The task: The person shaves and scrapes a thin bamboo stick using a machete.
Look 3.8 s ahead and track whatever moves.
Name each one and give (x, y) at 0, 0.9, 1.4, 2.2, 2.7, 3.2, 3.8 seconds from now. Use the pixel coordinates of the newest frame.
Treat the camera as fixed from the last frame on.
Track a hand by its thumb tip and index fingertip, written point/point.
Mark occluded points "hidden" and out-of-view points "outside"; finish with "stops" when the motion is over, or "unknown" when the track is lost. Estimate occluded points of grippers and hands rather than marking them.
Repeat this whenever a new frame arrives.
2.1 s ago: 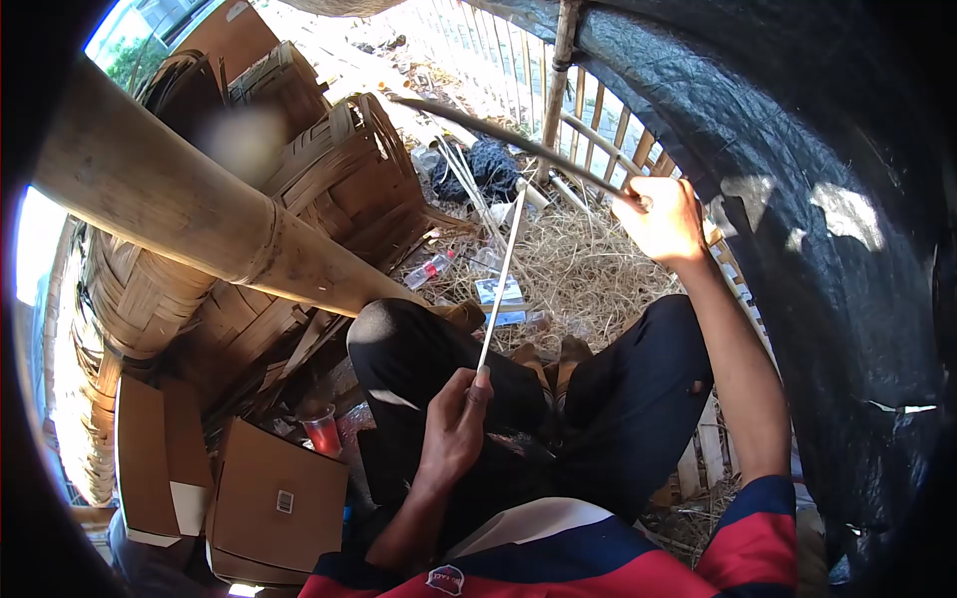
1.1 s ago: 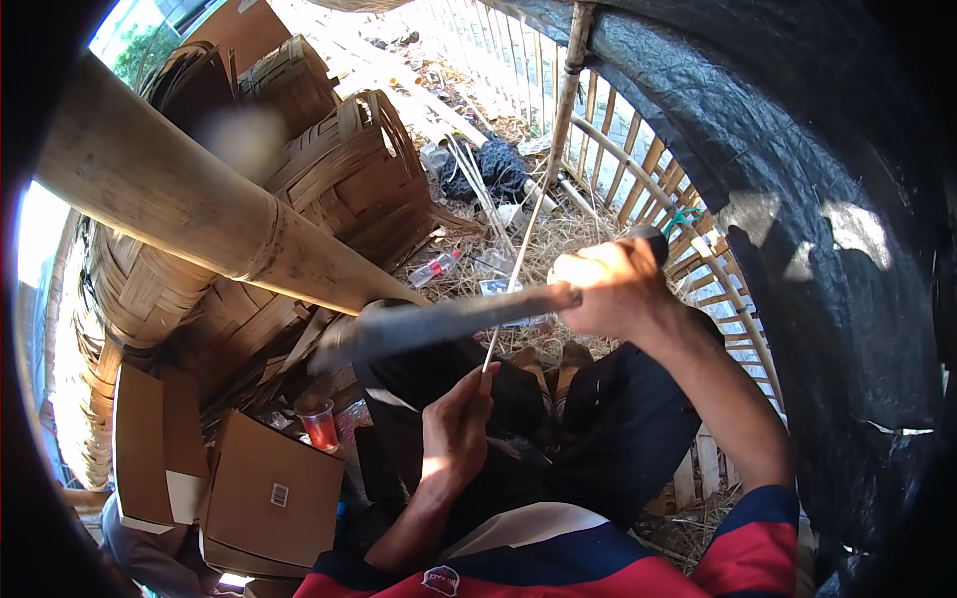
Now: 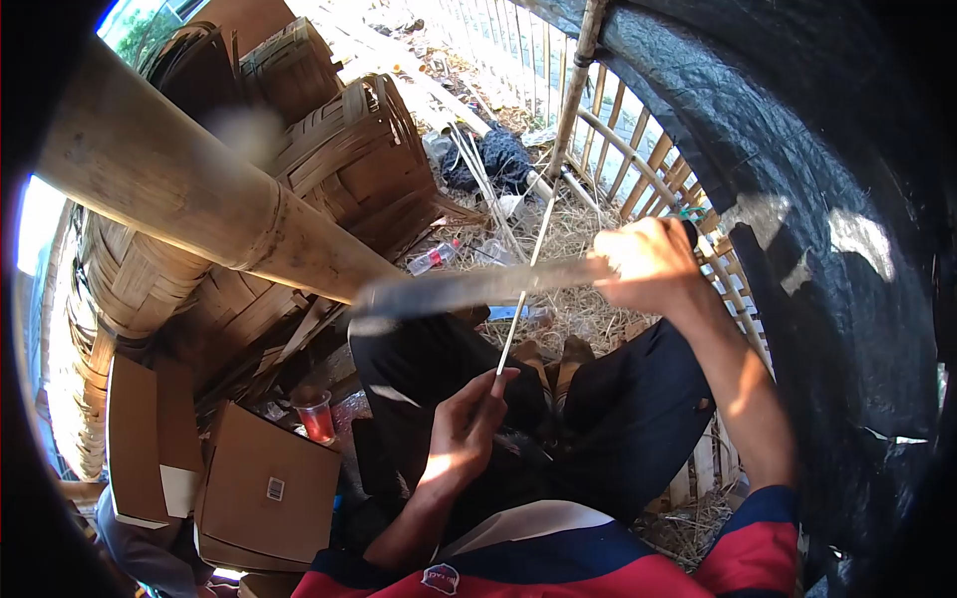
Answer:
machete: (516, 281) (528, 217) (517, 286) (517, 299) (515, 338) (521, 327) (560, 218)
thin bamboo stick: (517, 311) (508, 309) (493, 326) (484, 339) (524, 306) (531, 348) (512, 333)
left hand: (503, 382)/(517, 373) (495, 373)/(515, 371) (490, 361)/(511, 365) (480, 367)/(503, 374) (513, 372)/(530, 377) (521, 383)/(540, 391) (503, 379)/(524, 385)
right hand: (602, 268)/(604, 259) (617, 243)/(623, 236) (619, 269)/(614, 255) (606, 267)/(596, 249) (594, 296)/(594, 296) (610, 285)/(605, 280) (636, 238)/(647, 240)

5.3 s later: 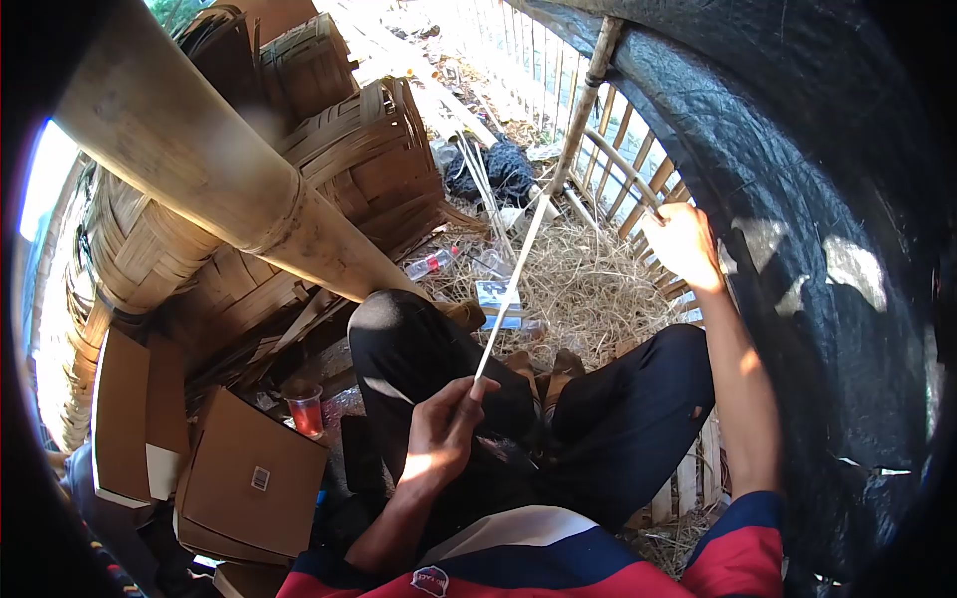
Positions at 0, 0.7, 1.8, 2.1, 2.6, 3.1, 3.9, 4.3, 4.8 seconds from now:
machete: (631, 176) (662, 127) hidden hidden outside (714, 34) (508, 70) (458, 132) (438, 186)
thin bamboo stick: (498, 321) (604, 265) hidden hidden (773, 196) (660, 161) (506, 165) (481, 212) (494, 230)
left hand: (482, 388)/(493, 388) (569, 313)/(560, 319) (785, 447)/(775, 426) (848, 414)/(846, 359) (774, 238)/(744, 227) (677, 171)/(658, 170) (513, 143)/(516, 152) (304, 273)/(309, 258) (371, 334)/(359, 333)
right hand: (647, 219)/(658, 231) (673, 213)/(668, 222) unknown

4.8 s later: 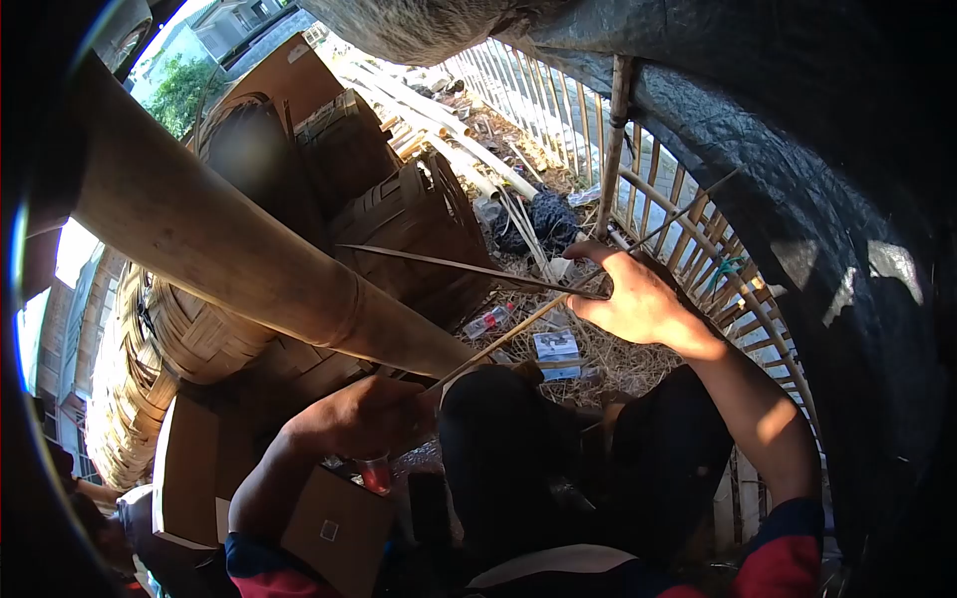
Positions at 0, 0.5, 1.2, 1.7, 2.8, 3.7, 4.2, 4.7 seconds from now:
machete: (486, 272) (504, 295) (543, 326) (543, 348) (575, 304) (627, 163) (533, 425) (555, 318)
thin bamboo stick: (541, 311) (582, 218) (593, 216) (590, 223) (622, 210) (591, 272) (579, 260) (561, 247)
left hand: (439, 414)/(428, 411) (547, 361)/(555, 379) (566, 340)/(583, 363) (555, 349)/(566, 369) (575, 368)/(580, 387) (497, 503)/(502, 520) (549, 423)/(562, 444) (548, 419)/(552, 444)
right hand: (571, 299)/(572, 256) (607, 310)/(624, 302) (633, 300)/(628, 281) (620, 297)/(621, 283) (663, 280)/(666, 276) (688, 222)/(693, 221) (600, 355)/(608, 344) (646, 302)/(645, 287)

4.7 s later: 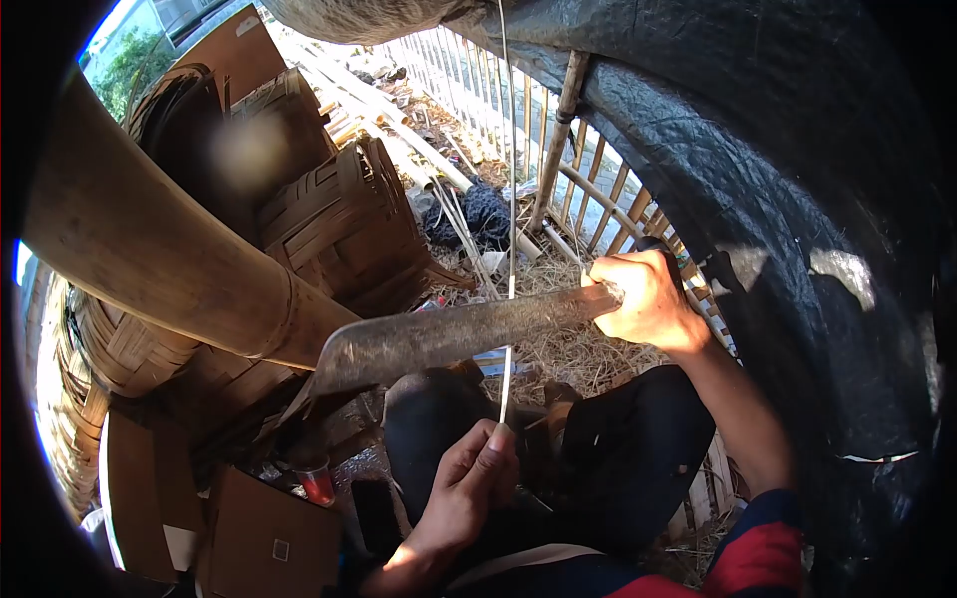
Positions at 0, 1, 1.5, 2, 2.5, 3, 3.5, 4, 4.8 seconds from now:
machete: (501, 321) (515, 335) (495, 417) (504, 381) (512, 410) (513, 393) (509, 346) (507, 362) (524, 328)
thin bamboo stick: (513, 247) (529, 255) (557, 256) (540, 263) (553, 262) (554, 270) (541, 269) (545, 267) hidden
left hand: (502, 433)/(507, 458) (501, 431)/(503, 460) (523, 437)/(528, 457) (514, 448)/(523, 469) (518, 463)/(523, 475) (521, 461)/(528, 477) (519, 463)/(524, 480) (516, 461)/(518, 471) unknown
right hand: (598, 305)/(598, 290) (612, 312)/(607, 293) (575, 359)/(570, 341) (596, 338)/(591, 321) (589, 350)/(586, 332) (597, 344)/(589, 322) (596, 322)/(594, 307) (595, 327)/(594, 313) (610, 312)/(603, 291)

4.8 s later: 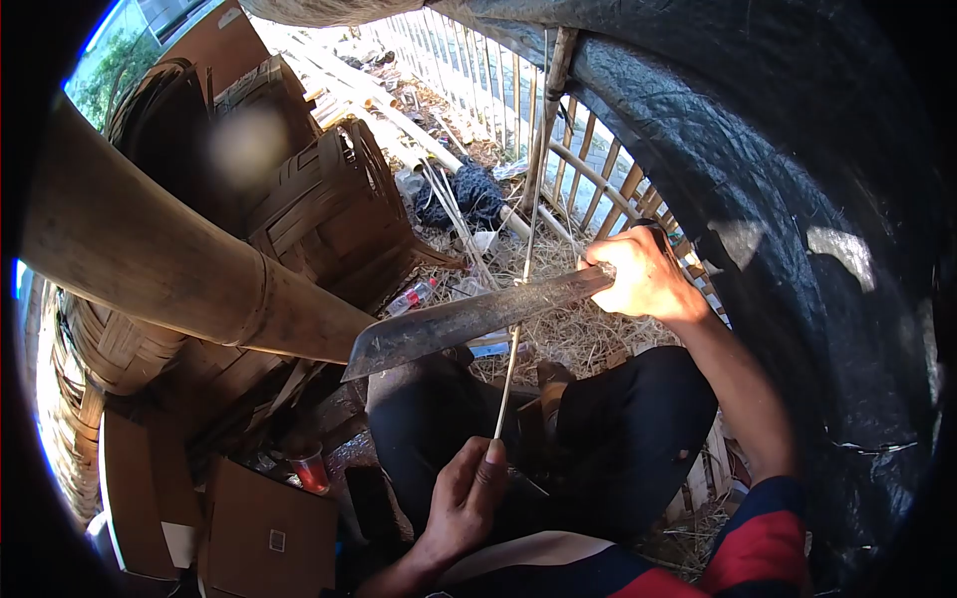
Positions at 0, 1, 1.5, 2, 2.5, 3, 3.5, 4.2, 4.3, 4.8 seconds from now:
machete: (508, 306) (616, 130) (527, 141) (525, 128) (458, 396) (472, 364) (471, 378) (478, 339) (474, 379) (476, 369)
thin bamboo stick: hidden (592, 254) (586, 262) (558, 265) (523, 238) (536, 233) (535, 238) (520, 240) (537, 243) (539, 250)
right hand: (598, 289)/(590, 267) (598, 214)/(591, 240) (577, 237)/(593, 215) (553, 236)/(563, 241) (530, 400)/(566, 335) (537, 369)/(582, 311) (534, 374)/(574, 316) (541, 346)/(583, 296) (531, 379)/(568, 319) (533, 373)/(572, 314)

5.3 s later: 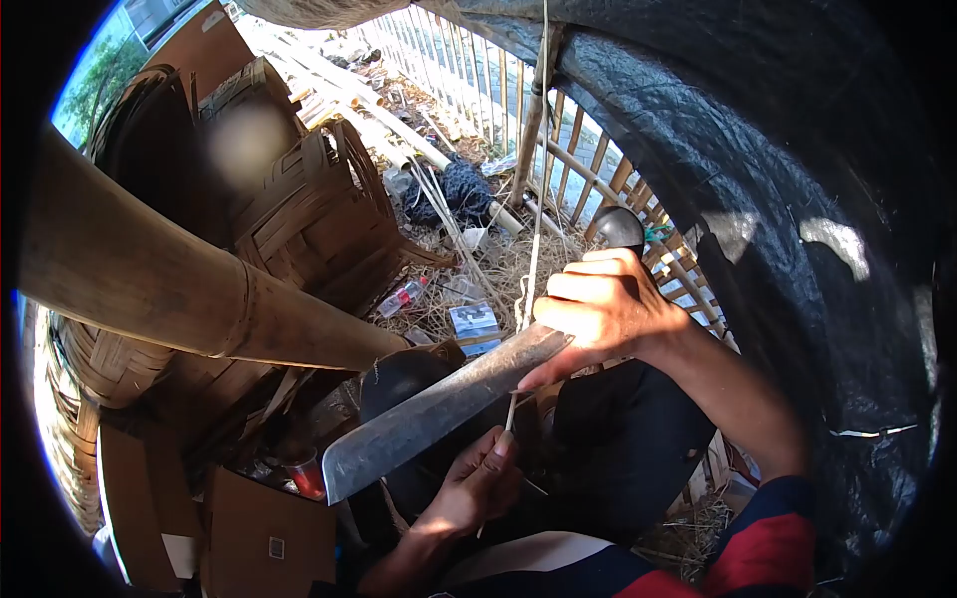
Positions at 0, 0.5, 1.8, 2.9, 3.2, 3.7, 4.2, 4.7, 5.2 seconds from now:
machete: (478, 383) (475, 354) (476, 342) (471, 396) (460, 291) (465, 345) (462, 368) (472, 378) (479, 330)
thin bamboo stick: (535, 251) (529, 266) (520, 278) (535, 245) (516, 245) (515, 242) (509, 249) stops
left hand: (506, 437)/(503, 465) (499, 463)/(500, 487) (477, 509)/(482, 526) (514, 406)/(523, 431) (498, 421)/(506, 448) (499, 413)/(504, 438) (498, 423)/(501, 450) (498, 435)/(504, 461) (495, 451)/(497, 475)
right hand: (529, 383)/(569, 318) (533, 351)/(572, 293) (537, 344)/(577, 292) (532, 390)/(568, 330) (533, 314)/(579, 280) (535, 349)/(576, 303) (523, 359)/(564, 314) (531, 368)/(575, 311) (546, 322)/(591, 284)

